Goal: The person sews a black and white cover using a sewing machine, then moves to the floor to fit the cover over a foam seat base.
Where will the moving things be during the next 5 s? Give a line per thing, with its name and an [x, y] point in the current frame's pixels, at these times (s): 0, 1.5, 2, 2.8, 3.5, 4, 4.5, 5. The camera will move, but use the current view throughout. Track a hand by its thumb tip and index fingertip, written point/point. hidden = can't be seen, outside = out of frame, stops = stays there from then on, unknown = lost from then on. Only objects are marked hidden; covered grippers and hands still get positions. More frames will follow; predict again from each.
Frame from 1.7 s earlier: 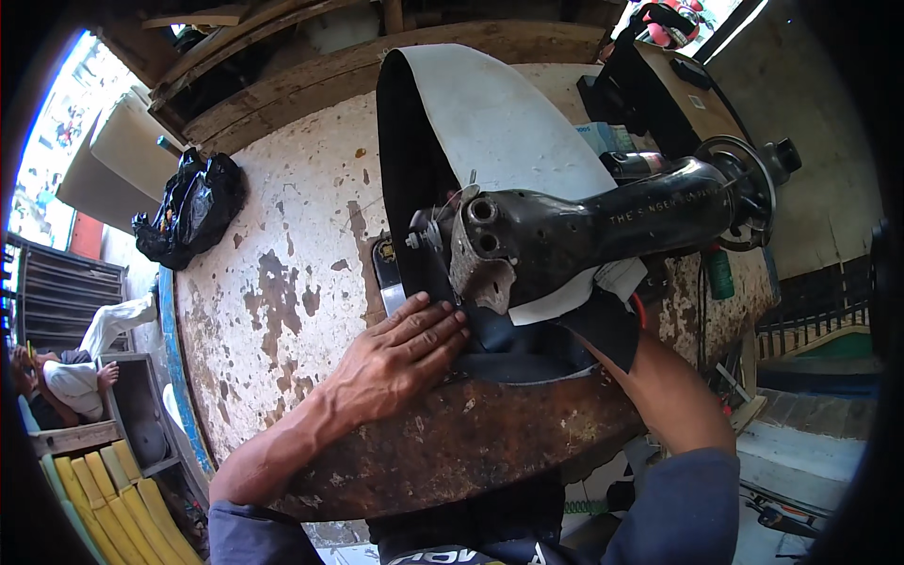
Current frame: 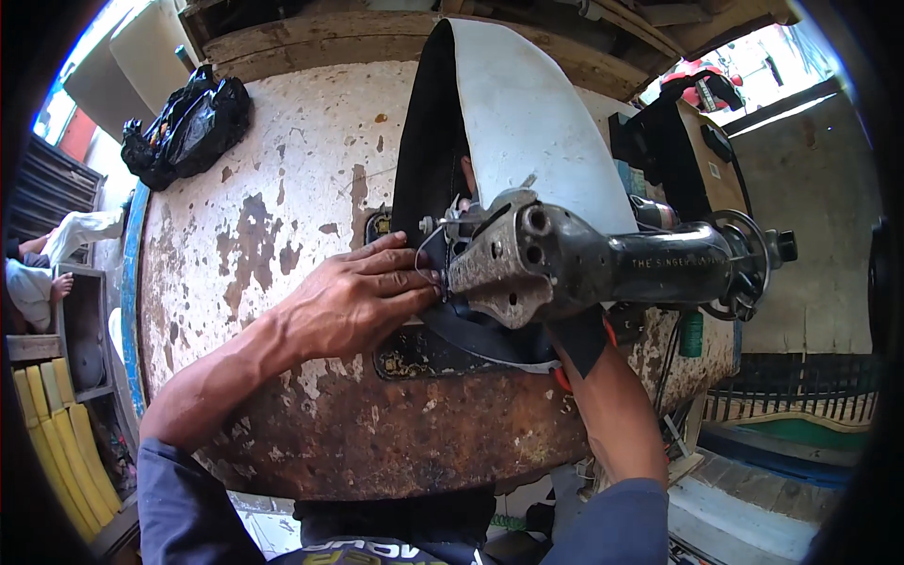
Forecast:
black and white seat cover: [508, 162] [499, 175] [499, 173] [504, 167] [515, 169] [523, 169] [527, 172] [534, 177]
left hand: [414, 319]/[436, 296] [417, 368]/[441, 351] [410, 369]/[439, 351] [408, 350]/[439, 334] [407, 330]/[436, 320] [427, 341]/[446, 311] [405, 355]/[442, 328] [399, 335]/[434, 318]
right hand: [472, 268]/[460, 235] [467, 290]/[452, 270] [474, 301]/[472, 277] [464, 283]/[469, 269] [461, 275]/[465, 249] [465, 271]/[470, 236] stops

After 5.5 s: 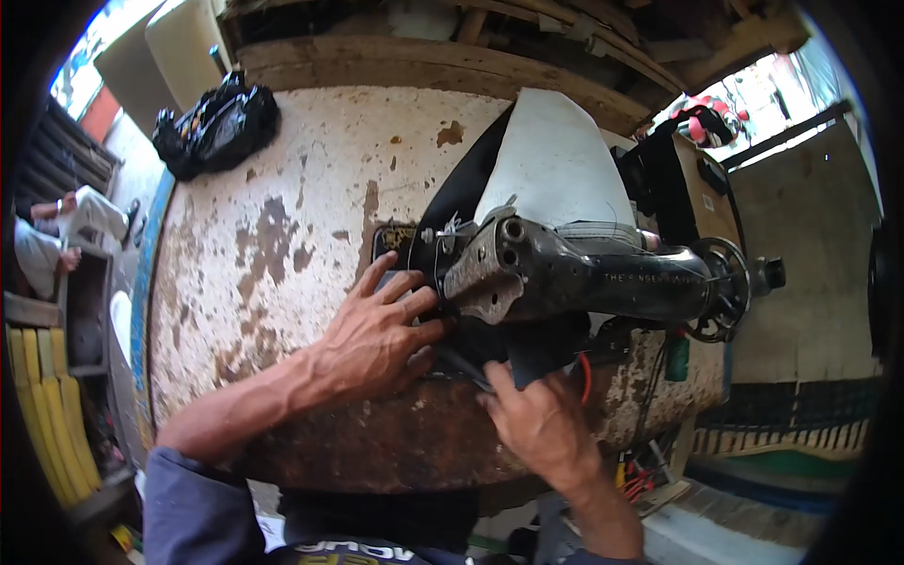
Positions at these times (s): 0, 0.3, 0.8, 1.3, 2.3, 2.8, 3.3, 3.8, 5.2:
left hand: [422, 360]/[443, 327] [415, 370]/[436, 348] [408, 374]/[443, 340] [404, 356]/[435, 331] [405, 360]/[435, 343] [399, 358]/[428, 342] [398, 353]/[432, 333] [392, 336]/[430, 317] [404, 350]/[434, 330]
right hand: [487, 392]/[491, 373] [469, 399]/[466, 379] [502, 384]/[485, 338] [499, 368]/[479, 328] [494, 357]/[472, 335] [490, 350]/[468, 328] [491, 345]/[469, 326] [488, 342]/[463, 309] [487, 337]/[473, 311]

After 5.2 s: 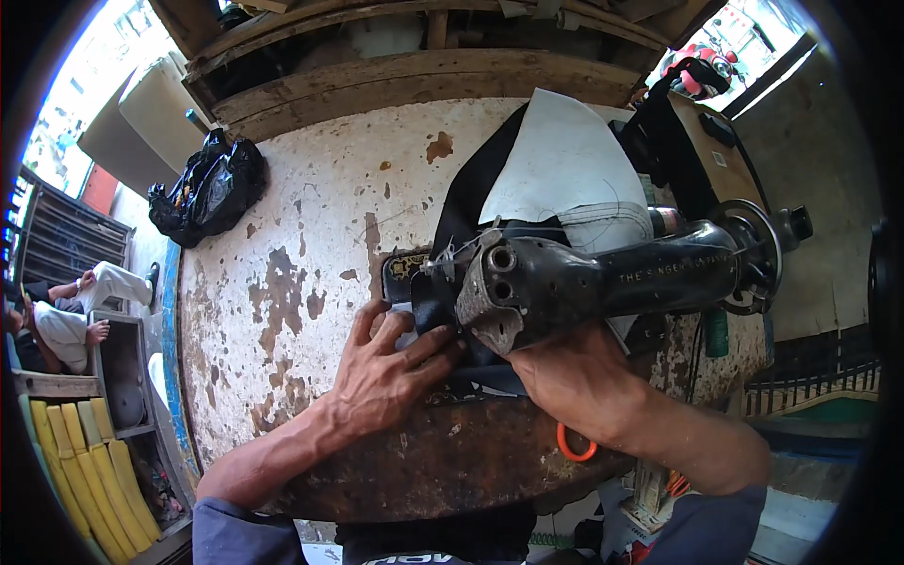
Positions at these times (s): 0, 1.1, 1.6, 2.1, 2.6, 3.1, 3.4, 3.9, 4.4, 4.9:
left hand: [432, 376]/[458, 351] [437, 353]/[454, 334] [448, 386]/[469, 363] [437, 388]/[462, 360] [438, 368]/[458, 342] [438, 347]/[452, 325] [467, 385]/[482, 356] [449, 394]/[471, 359] [439, 393]/[462, 361] [432, 366]/[456, 346]
right hand: [511, 351]/[492, 326] [521, 368]/[491, 326] [528, 375]/[495, 349] [524, 376]/[491, 348] [514, 359]/[490, 323] [509, 349]/[489, 313] [539, 373]/[525, 353] [538, 372]/[496, 344] [531, 371]/[502, 346] [523, 369]/[496, 332]

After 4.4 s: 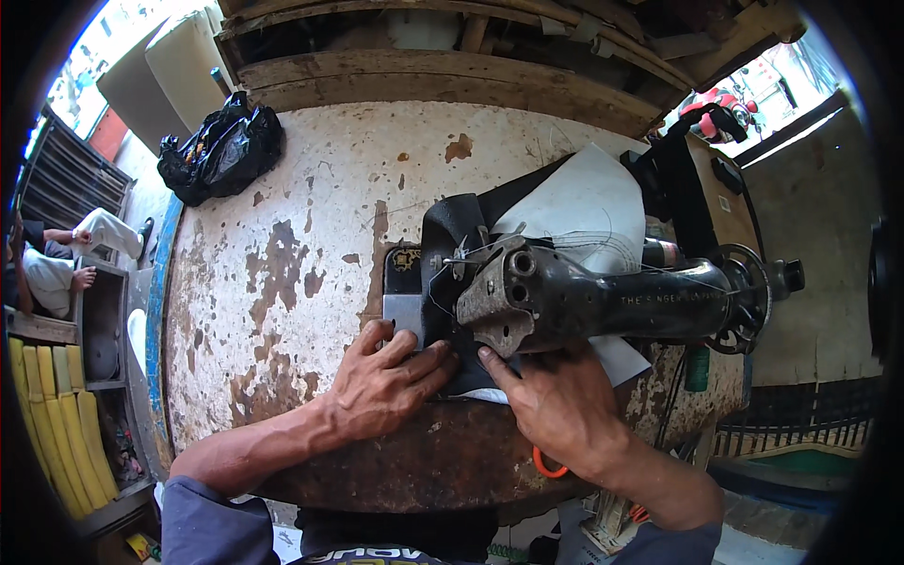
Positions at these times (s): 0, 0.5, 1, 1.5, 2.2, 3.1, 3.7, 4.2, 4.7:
black and white seat cover: [551, 223] [551, 221] [547, 223] [551, 219] [567, 228] [564, 234] [563, 232] [547, 354] [561, 365]
left hand: [423, 388]/[450, 359] [420, 360]/[446, 344] [419, 348]/[443, 334] [448, 374]/[469, 355] [429, 387]/[459, 358] [421, 362]/[454, 341] [410, 348]/[446, 332] [457, 389]/[477, 363] [439, 392]/[465, 371]
right hand: [517, 379]/[492, 350] [509, 376]/[488, 336] [505, 372]/[488, 330] [503, 366]/[492, 334] [495, 397]/[482, 351] [505, 347]/[488, 317] [502, 341]/[482, 310] [605, 414]/[579, 378] [605, 536]/[613, 522]

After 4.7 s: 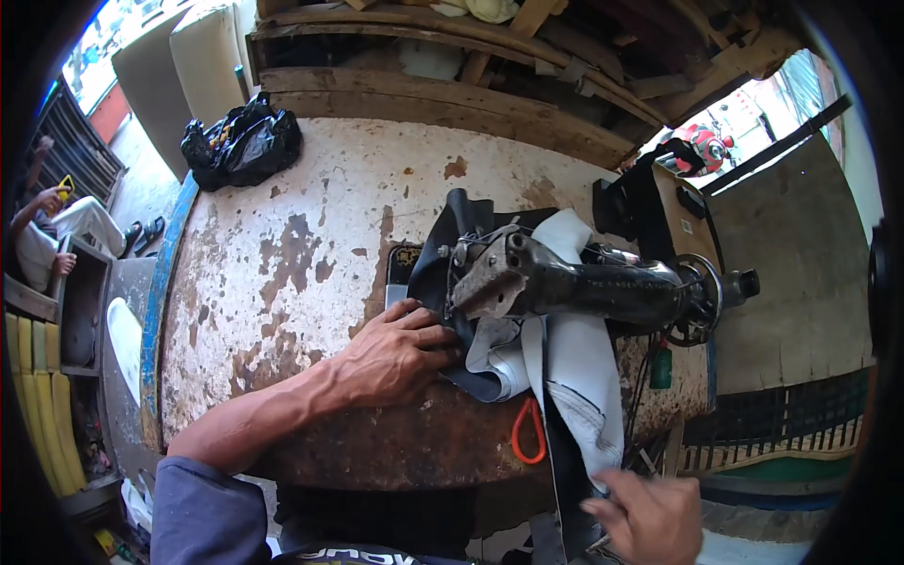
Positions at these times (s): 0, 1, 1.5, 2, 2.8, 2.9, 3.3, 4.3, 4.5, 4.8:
black and white seat cover: [534, 346] [483, 397] [469, 379] [461, 368] [464, 355] [465, 355] [460, 360] [467, 352] stops
left hand: [424, 379]/[448, 359] [406, 390]/[445, 363] [390, 381]/[435, 356] [390, 364]/[433, 341] [388, 336]/[429, 317] [389, 335]/[429, 314] [406, 381]/[438, 356] [396, 355]/[434, 334] [396, 353]/[430, 330] [390, 343]/[430, 325]
right hand: [586, 495]/[592, 481] [480, 378]/[458, 340] [484, 378]/[466, 339] [488, 364]/[466, 329] [484, 339]/[473, 317] [484, 336]/[474, 316] [475, 364]/[462, 327] [481, 333]/[473, 322] [480, 326]/[472, 310] [482, 321]/[473, 299]

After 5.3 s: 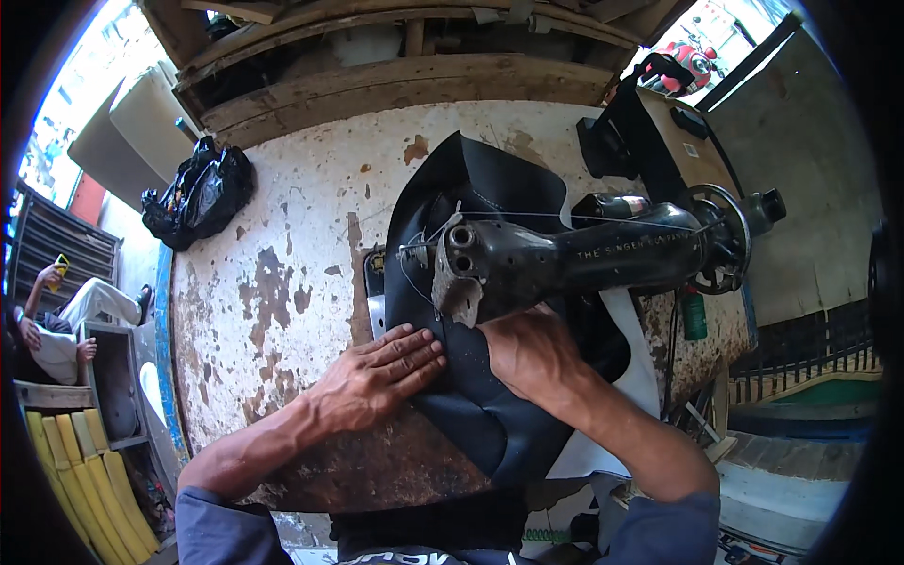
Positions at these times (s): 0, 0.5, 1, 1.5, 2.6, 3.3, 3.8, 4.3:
black and white seat cover: [473, 339] [479, 338] [485, 344] [466, 218] [477, 348] [465, 209] [457, 344] [454, 345]
left hand: [411, 385]/[441, 357] [403, 383]/[440, 346] [400, 369]/[438, 331] [414, 377]/[451, 348] [394, 361]/[437, 338] [418, 388]/[455, 356] [402, 390]/[443, 360] [395, 375]/[436, 344]
right hand: [492, 334]/[482, 328] [492, 308]/[480, 291] [479, 297]/[470, 266] [475, 342]/[466, 316] [488, 324]/[471, 300] [469, 359]/[462, 310] [475, 352]/[467, 320] [471, 337]/[474, 326]

